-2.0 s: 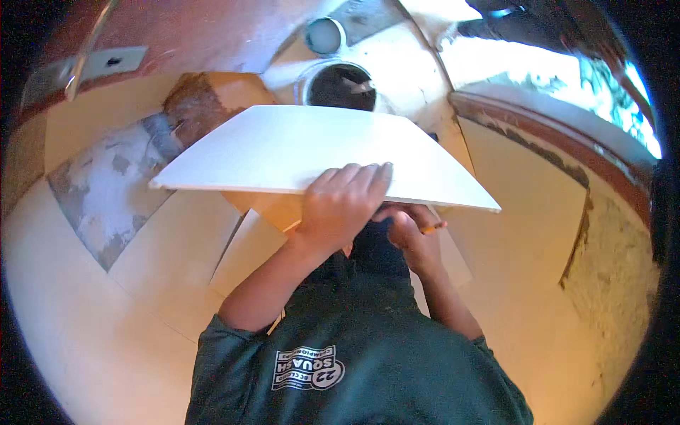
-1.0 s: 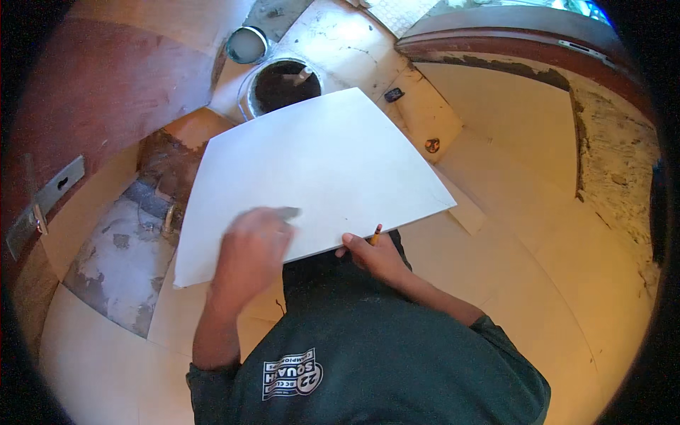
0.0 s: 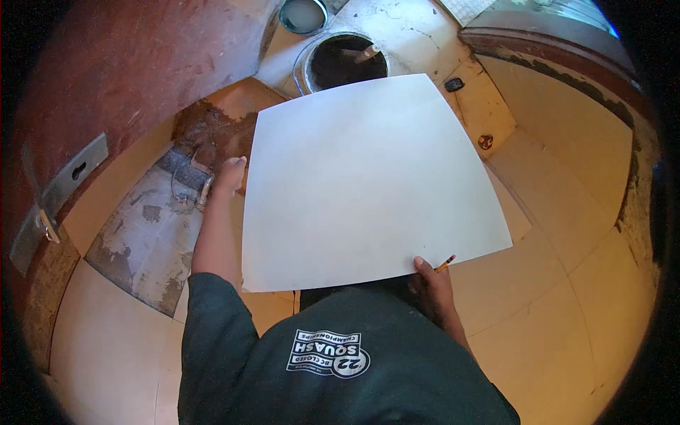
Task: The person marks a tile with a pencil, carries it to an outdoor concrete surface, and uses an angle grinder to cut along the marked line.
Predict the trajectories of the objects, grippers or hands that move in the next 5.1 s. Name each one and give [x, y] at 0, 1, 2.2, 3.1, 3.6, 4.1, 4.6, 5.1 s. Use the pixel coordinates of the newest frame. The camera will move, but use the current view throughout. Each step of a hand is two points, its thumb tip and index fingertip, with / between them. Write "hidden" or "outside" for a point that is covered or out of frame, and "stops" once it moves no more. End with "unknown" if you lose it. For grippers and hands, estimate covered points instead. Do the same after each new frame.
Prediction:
large white square tile: [361, 181] [377, 164] [435, 90] [387, 187] [379, 196] [388, 180] [389, 215] [412, 172]
yellow pencil: [444, 265] [427, 281] [425, 191] hidden hidden hidden hidden hidden
left hand: [244, 156]/[241, 160] [344, 72]/[326, 73] [366, 81]/[362, 55] [389, 253]/[397, 231] [397, 264]/[405, 239] [411, 251]/[418, 228] [338, 296]/[353, 276] [347, 242]/[347, 217]
right hand: [415, 258]/[417, 254] [406, 271]/[405, 270] [405, 189]/[408, 189] [420, 187]/[415, 185] [423, 198]/[417, 195] [419, 197]/[412, 193] [412, 184]/[399, 176] [475, 208]/[468, 206]

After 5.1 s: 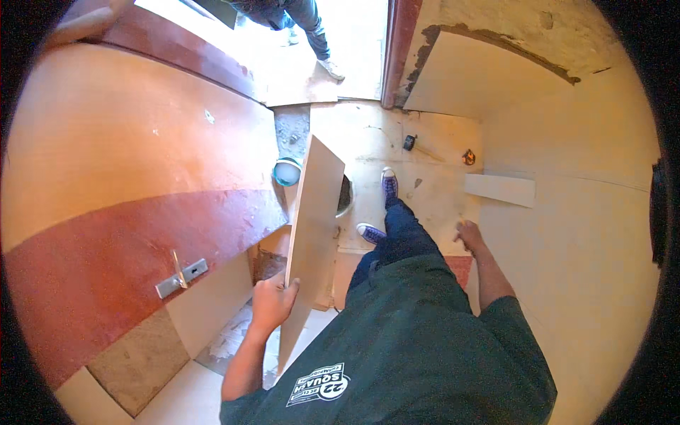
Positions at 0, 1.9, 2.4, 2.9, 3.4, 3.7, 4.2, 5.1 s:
large white square tile: [313, 234] outside outside outside hidden hidden hidden hidden
left hand: [297, 281]/[296, 271] outside outside unknown
right hand: [457, 221]/[456, 225] outside outside outside outside unknown

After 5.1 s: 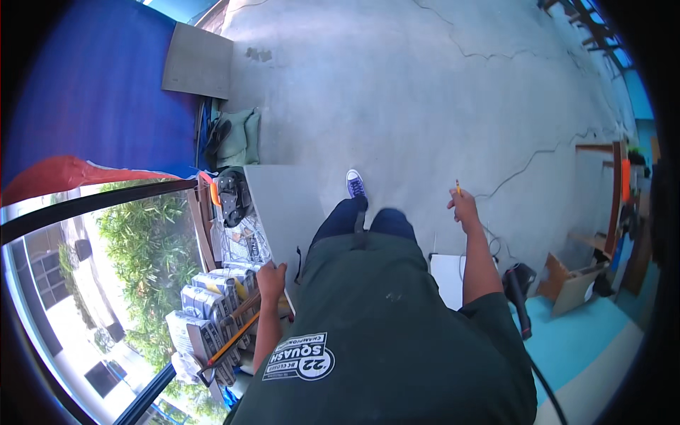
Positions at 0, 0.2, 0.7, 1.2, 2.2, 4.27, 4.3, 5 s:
large white square tile: [292, 218] [293, 156] [277, 27] outside outside [267, 36] [268, 40] [287, 58]
yellow pencil: [458, 189] [473, 140] outside outside outside outside outside hidden
left hand: [285, 263]/[277, 270] [286, 185]/[278, 197] [278, 14]/[276, 23] outside outside [258, 38]/[260, 42] [260, 42]/[262, 46] [280, 73]/[283, 76]
right hand: [453, 188]/[451, 194] [466, 140]/[465, 148] outside outside outside outside outside outside

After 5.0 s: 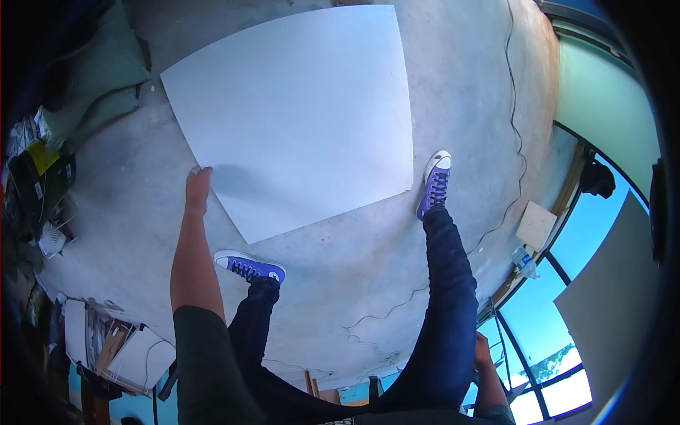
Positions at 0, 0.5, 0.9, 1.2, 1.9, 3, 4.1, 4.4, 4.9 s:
large white square tile: [297, 117] [297, 116] [300, 110] [380, 115] stops
left hand: [209, 167]/[209, 166] [202, 179]/[203, 180] [195, 176]/[194, 178] [230, 210]/[231, 223] outside unknown
right hand: [467, 336]/[465, 335] [477, 327]/[471, 332] [476, 323]/[470, 326] [485, 336]/[478, 339] [590, 330]/[584, 335] unknown

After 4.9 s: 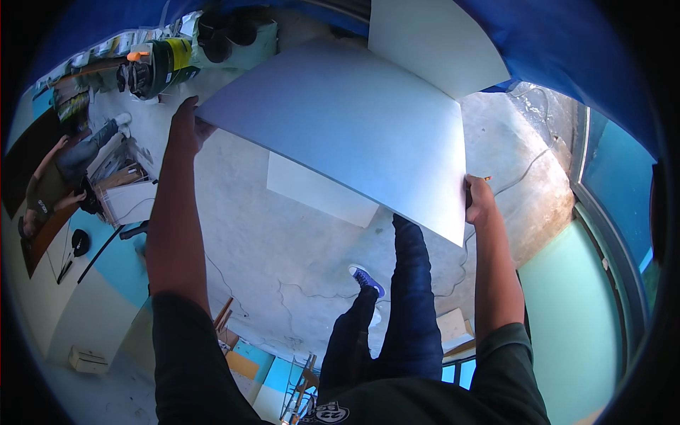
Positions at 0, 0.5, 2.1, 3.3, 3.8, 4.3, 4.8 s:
yellow pencil: [483, 180] [462, 192] [363, 239] [358, 230] [357, 221] stops
large white tile with notched corner: [351, 127] [348, 149] [328, 163] [342, 148] [336, 142] stops
left hand: [188, 96]/[199, 98] [249, 101]/[232, 111] [251, 205]/[252, 207] [266, 195]/[262, 194] [268, 191]/[261, 187] stops
right hand: [465, 176]/[450, 177] [449, 185]/[437, 190] [360, 234]/[357, 239] [356, 228]/[360, 228] [356, 221]/[359, 220] stops

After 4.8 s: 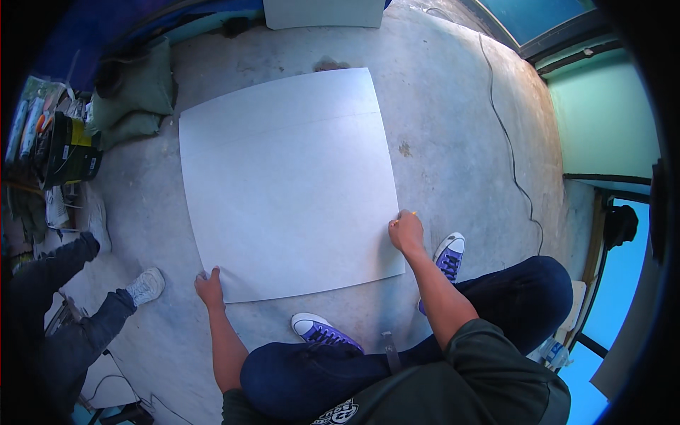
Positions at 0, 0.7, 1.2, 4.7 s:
yellow pencil: [397, 220] [397, 216] [406, 238] [344, 122]
large white tile with notched corner: [289, 187] [288, 182] [286, 183] [232, 187]
left hand: [215, 268]/[203, 271] [214, 265]/[203, 269] [216, 275]/[203, 281] [148, 199]/[150, 206]
right hand: [395, 222]/[399, 222] [393, 218]/[400, 218] [390, 245]/[399, 240] outside/[462, 14]

